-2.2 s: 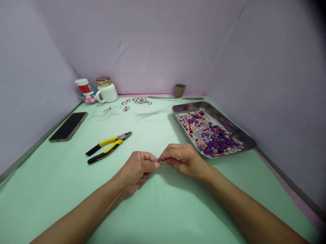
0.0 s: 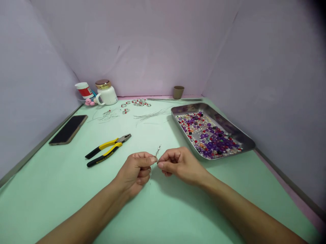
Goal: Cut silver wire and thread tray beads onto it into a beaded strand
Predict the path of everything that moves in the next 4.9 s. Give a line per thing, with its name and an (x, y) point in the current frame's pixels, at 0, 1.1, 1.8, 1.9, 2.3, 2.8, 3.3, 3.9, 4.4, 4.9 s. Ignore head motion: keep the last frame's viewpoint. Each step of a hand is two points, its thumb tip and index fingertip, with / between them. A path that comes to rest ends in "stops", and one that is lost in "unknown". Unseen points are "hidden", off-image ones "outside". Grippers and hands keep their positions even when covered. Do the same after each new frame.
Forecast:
silver wire strand with clear beads: (157, 157) (162, 166) (160, 162) (160, 162) (165, 166) (155, 155) (158, 160) (161, 164) stops
left hand: (156, 160)/(150, 162) (164, 171)/(159, 177) (160, 166)/(160, 173) (160, 165)/(159, 171) (163, 170)/(162, 175) (157, 160)/(152, 162) (160, 165)/(154, 167) (163, 166)/(159, 172) (160, 169)/(157, 172) (160, 170)/(159, 173)
right hand: (155, 168)/(159, 168) (156, 158)/(166, 161) (161, 148)/(162, 158) (163, 145)/(162, 154) (161, 149)/(166, 157) (160, 168)/(162, 168) (164, 158)/(163, 155) (157, 158)/(163, 156) (160, 168)/(163, 153) (159, 170)/(163, 152)

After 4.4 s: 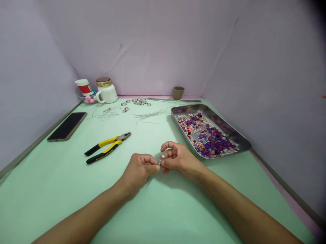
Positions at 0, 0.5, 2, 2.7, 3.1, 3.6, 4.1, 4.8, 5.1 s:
silver wire strand with clear beads: (160, 163) (160, 162) (155, 157) (152, 153) (157, 159) (155, 156) (151, 150) (153, 146) (154, 147)
left hand: (159, 167)/(157, 170) (160, 168)/(159, 171) (157, 162)/(156, 165) (155, 158)/(153, 162) (158, 164)/(156, 168) (158, 159)/(155, 167) (155, 153)/(152, 160) (156, 149)/(153, 156) (156, 150)/(152, 155)
right hand: (160, 165)/(163, 151) (159, 168)/(162, 150) (163, 145)/(157, 153) (157, 172)/(160, 170) (158, 151)/(158, 156) (208, 115)/(205, 117) (212, 116)/(206, 116) unknown

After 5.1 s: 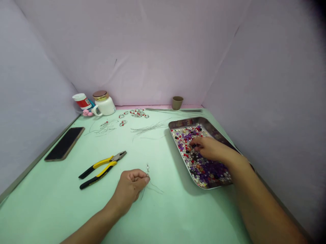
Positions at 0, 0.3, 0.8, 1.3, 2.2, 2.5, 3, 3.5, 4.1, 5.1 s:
silver wire strand with clear beads: (148, 173) (148, 173) (149, 172) (147, 172) (148, 173) (148, 173) (143, 176) (123, 167) (124, 171) (124, 175)
red bead: hidden hidden hidden hidden hidden hidden hidden (140, 187) (138, 193) (139, 194)
left hand: (150, 177)/(146, 183) (150, 177)/(146, 183) (149, 176)/(146, 183) (151, 176)/(147, 183) (151, 175)/(146, 183) (151, 176)/(145, 183) (146, 180)/(141, 184) (127, 171)/(122, 177) (126, 172)/(125, 177) (127, 175)/(125, 181)
right hand: (198, 149)/(189, 146) (195, 150)/(188, 147) (208, 144)/(199, 140) (211, 139)/(206, 138) (200, 143)/(197, 144) (201, 145)/(199, 147) (179, 152)/(177, 148) (139, 190)/(139, 183) (136, 197)/(138, 188) (138, 198)/(139, 190)

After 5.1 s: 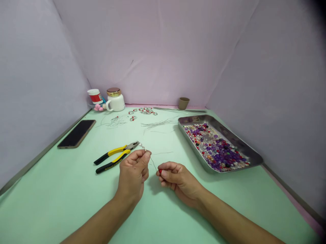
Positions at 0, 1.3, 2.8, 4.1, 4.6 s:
silver wire strand with clear beads: (148, 152) (149, 153) (159, 166) (161, 162) (158, 159)
red bead: (160, 172) (159, 174) (162, 174) (164, 167) (160, 163)
left hand: (151, 152)/(148, 158) (153, 155)/(151, 160) (160, 169)/(157, 175) (165, 170)/(165, 168) (162, 164)/(161, 163)
right hand: (161, 174)/(159, 169) (160, 176)/(157, 172) (166, 174)/(162, 174) (170, 173)/(167, 174) (170, 179)/(166, 183)

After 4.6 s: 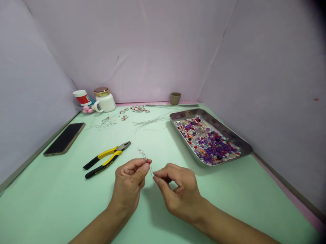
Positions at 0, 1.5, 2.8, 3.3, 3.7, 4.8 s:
silver wire strand with clear beads: (146, 159) (149, 158) (160, 162) (161, 163) (164, 160) (165, 157)
left hand: (150, 164)/(150, 162) (154, 165)/(153, 165) (158, 171)/(156, 178) (160, 172)/(159, 178) (157, 173)/(161, 171) (154, 173)/(158, 172)
right hand: (159, 179)/(155, 182) (158, 185)/(158, 194) (155, 166)/(160, 169) (158, 165)/(163, 168) (158, 161)/(166, 166) (160, 158)/(165, 162)

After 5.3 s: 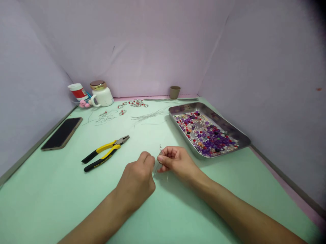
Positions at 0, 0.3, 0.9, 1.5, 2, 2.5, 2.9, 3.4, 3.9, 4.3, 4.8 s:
silver wire strand with clear beads: (160, 154) (161, 153) (158, 156) (156, 157) (154, 155) (153, 153) (156, 152) (154, 152) (152, 154) (154, 156) (162, 161)
red bead: hidden hidden hidden hidden (155, 162) (154, 160) (156, 158) (154, 159) (154, 161) (153, 163) (162, 166)
left hand: (148, 166)/(154, 171) (153, 168)/(157, 171) (158, 168)/(158, 174) (157, 169)/(158, 175) (155, 165)/(155, 171) (155, 161)/(152, 165) (157, 160)/(153, 165) (155, 163)/(148, 167) (154, 165)/(149, 167) (153, 167)/(148, 169) (161, 169)/(160, 177)
right hand: (155, 157)/(162, 160) (156, 157)/(163, 159) (154, 162)/(159, 163) (154, 163)/(157, 165) (155, 166)/(157, 158) (158, 162)/(156, 163) (162, 160)/(159, 163) (159, 161)/(156, 163) (160, 161)/(157, 164) (159, 151)/(155, 150) (158, 151)/(165, 157)

